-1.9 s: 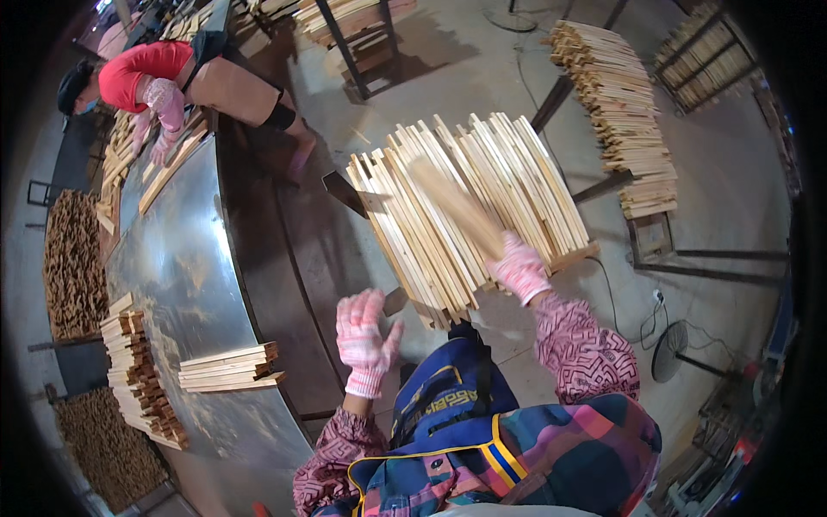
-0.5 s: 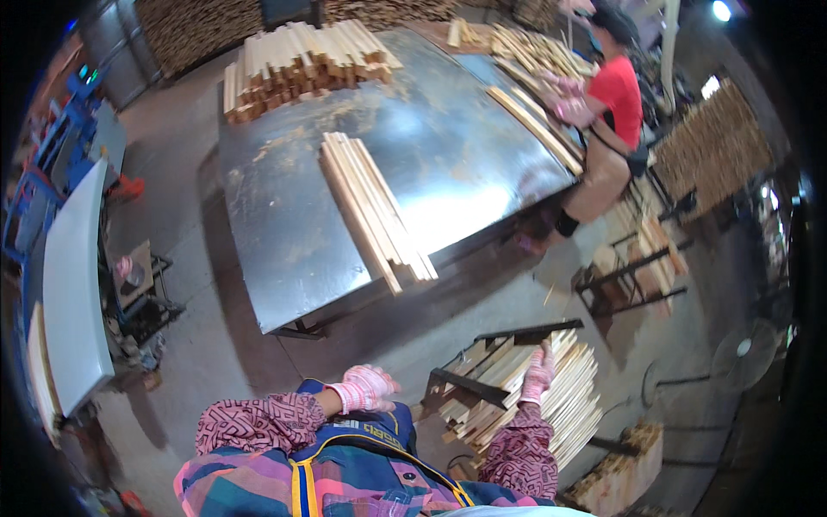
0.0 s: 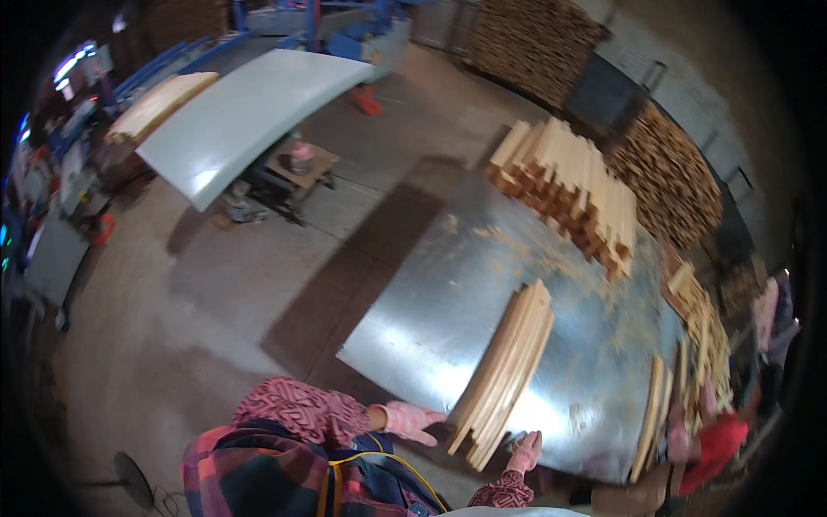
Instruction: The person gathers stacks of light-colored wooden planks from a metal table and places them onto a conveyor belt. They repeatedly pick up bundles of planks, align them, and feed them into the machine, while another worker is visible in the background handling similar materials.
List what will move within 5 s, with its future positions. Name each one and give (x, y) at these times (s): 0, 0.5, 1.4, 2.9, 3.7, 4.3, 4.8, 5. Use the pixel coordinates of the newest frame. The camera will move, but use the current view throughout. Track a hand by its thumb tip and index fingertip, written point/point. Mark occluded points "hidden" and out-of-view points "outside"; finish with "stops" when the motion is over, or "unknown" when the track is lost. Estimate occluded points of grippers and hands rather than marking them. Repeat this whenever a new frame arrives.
bundle of light wooden planks: (504, 372) (487, 345) (175, 179) (169, 121) (197, 126) (168, 116) stops
wide batch of light wooden planks: (162, 103) (162, 103) (162, 103) (162, 103) (162, 103) (157, 123) (172, 127) (174, 129)
left hand: (432, 444)/(441, 417) (434, 406)/(442, 361) (169, 245)/(171, 210) (122, 169)/(125, 157) (118, 138)/(119, 136) (126, 145)/(128, 145) (156, 115)/(159, 106) (157, 116)/(159, 109)
right hand: (532, 435)/(533, 432) (482, 371)/(468, 368) (205, 188)/(211, 189) (180, 118)/(200, 109) (193, 140)/(210, 125) (181, 124)/(194, 117) (174, 126)/(186, 130) (176, 132)/(191, 130)

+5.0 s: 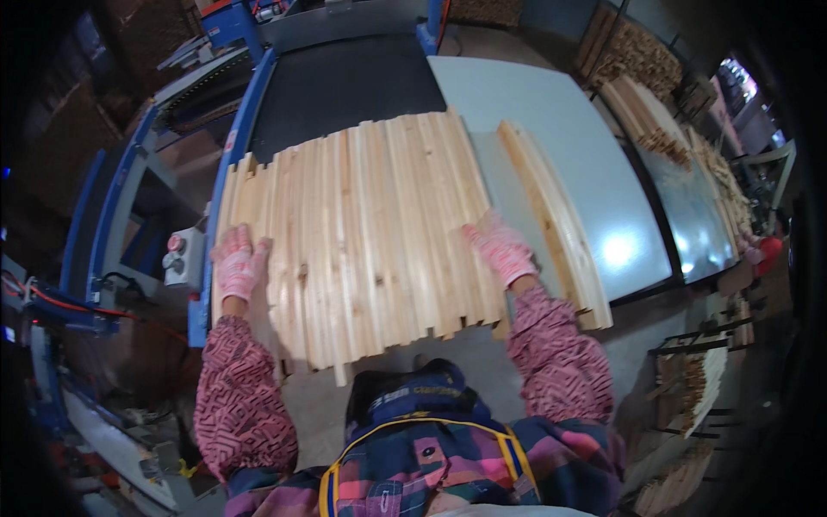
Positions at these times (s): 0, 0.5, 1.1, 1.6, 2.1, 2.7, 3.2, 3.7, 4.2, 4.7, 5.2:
bundle of light wooden planks: (556, 220) (556, 220) (559, 213) (561, 209) (557, 208) (562, 253) (562, 253) (562, 253) hidden hidden hidden
wide batch of light wooden planks: (359, 237) (347, 68) (347, 68) (347, 68) (347, 68) (347, 68) (347, 68) hidden hidden hidden hidden
left hand: (262, 243)/(240, 228) (191, 254)/(174, 240) (195, 257)/(171, 239) (458, 331)/(450, 290) (464, 378)/(460, 346) (394, 493)/(392, 488) (429, 473)/(426, 469) outside outside outside outside
right hand: (470, 231)/(497, 212) (479, 216)/(504, 181) (561, 259)/(591, 232) (557, 256)/(588, 229) (553, 247)/(583, 218) (434, 447)/(431, 420) (433, 461)/(425, 448) (496, 472)/(494, 464) (466, 516)/(468, 510) outside outside

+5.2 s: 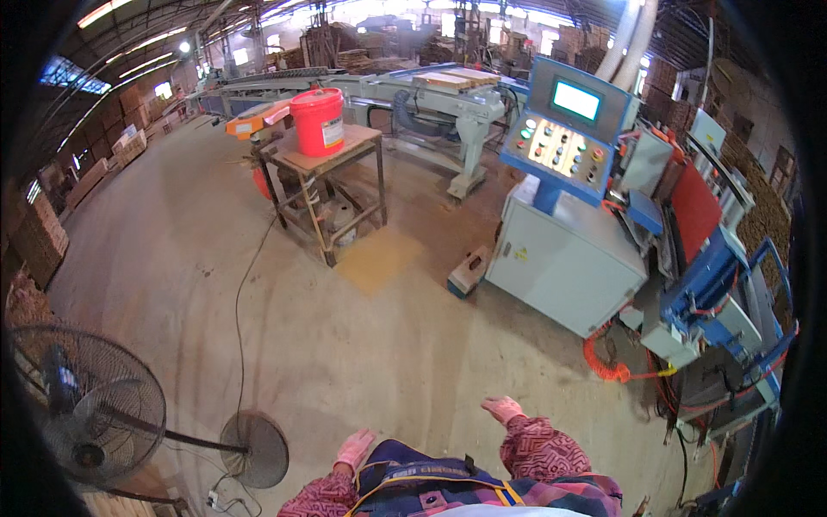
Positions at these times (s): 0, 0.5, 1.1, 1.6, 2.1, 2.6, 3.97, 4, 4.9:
left hand: (371, 440)/(371, 433) (321, 359)/(318, 364) (363, 258)/(364, 261) (378, 196)/(382, 198) (413, 181)/(411, 185) (451, 159)/(451, 165) (482, 161)/(480, 167) (482, 159)/(479, 165) (499, 170)/(498, 176)
right hand: (489, 410)/(483, 407) (440, 331)/(439, 331) (434, 246)/(430, 246) (437, 211)/(439, 214) (458, 183)/(459, 188) (496, 167)/(497, 170) (515, 128)/(516, 130) (515, 130)/(517, 131) (474, 88)/(473, 84)

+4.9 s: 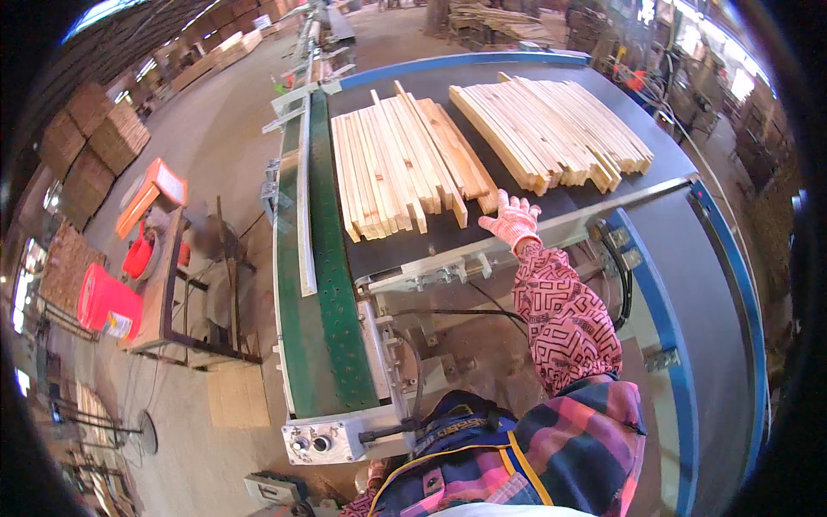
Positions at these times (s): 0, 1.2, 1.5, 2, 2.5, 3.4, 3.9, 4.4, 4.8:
orange-brown wooden plank: (452, 150) (452, 150) (452, 150) (425, 158) (397, 167) (236, 322) (169, 468) (181, 471) (190, 484)
tan wooden plank: (467, 151) (453, 154) (453, 155) (438, 149) (427, 160) (427, 160) (428, 157) (421, 153) (421, 162)
left hand: (390, 452)/(387, 453) (415, 454)/(411, 453) (421, 458)/(420, 458) (418, 465)/(417, 464) (402, 474)/(403, 470) (321, 421)/(266, 375) (276, 504)/(251, 495) (274, 497)/(260, 487) (280, 510)/(266, 498)
right hand: (484, 222)/(506, 191) (463, 226)/(476, 189) (475, 211)/(489, 190) (452, 199)/(460, 174) (429, 221)/(446, 218) (389, 430)/(374, 411) (440, 223)/(449, 194) (436, 211)/(435, 197) (450, 225)/(461, 191)

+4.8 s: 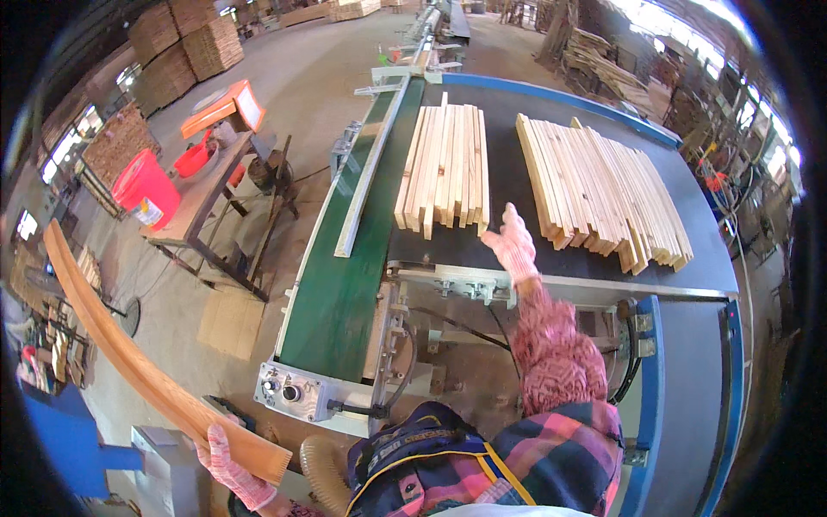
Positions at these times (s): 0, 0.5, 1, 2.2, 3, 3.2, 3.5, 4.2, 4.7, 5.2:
orange-brown wooden plank: (140, 368) (149, 361) (181, 347) (128, 329) (102, 318) (94, 324) (80, 326) (59, 340) (55, 361) (50, 380)
left hand: (210, 429)/(204, 414) (177, 399)/(185, 386) (186, 376)/(195, 367) (132, 337)/(144, 337) (133, 346)/(136, 346) (156, 383)/(167, 389) (139, 371)/(139, 372) (111, 378)/(118, 380) (88, 390)/(91, 394) (56, 380)/(58, 382)
right hand: (487, 238)/(510, 210) (439, 423)/(441, 414) (409, 459)/(413, 454) (288, 389)/(296, 389) (118, 316)/(122, 318) (108, 315)/(113, 317) (87, 314)/(91, 316) (65, 331)/(68, 331) (58, 351)/(62, 351) (54, 361)/(57, 362)

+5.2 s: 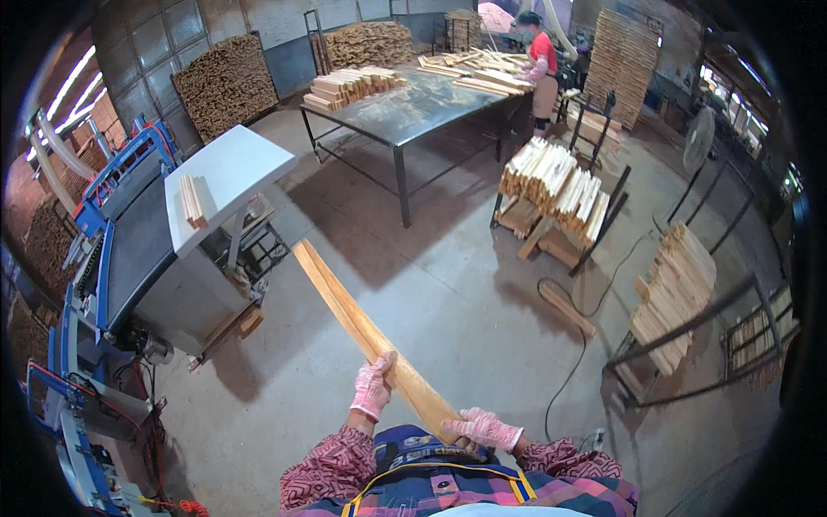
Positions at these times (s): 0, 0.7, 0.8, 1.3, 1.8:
orange-brown wooden plank: (368, 339) (427, 151) (431, 141) (428, 111) (425, 87)
left hand: (387, 354)/(385, 352) (434, 166)/(433, 170) (437, 157)/(436, 160) (426, 126)/(426, 132) (414, 138)/(412, 140)
right hand: (443, 423)/(444, 432) (437, 215)/(438, 228) (441, 198)/(443, 212) (439, 134)/(440, 142) (433, 105)/(435, 112)

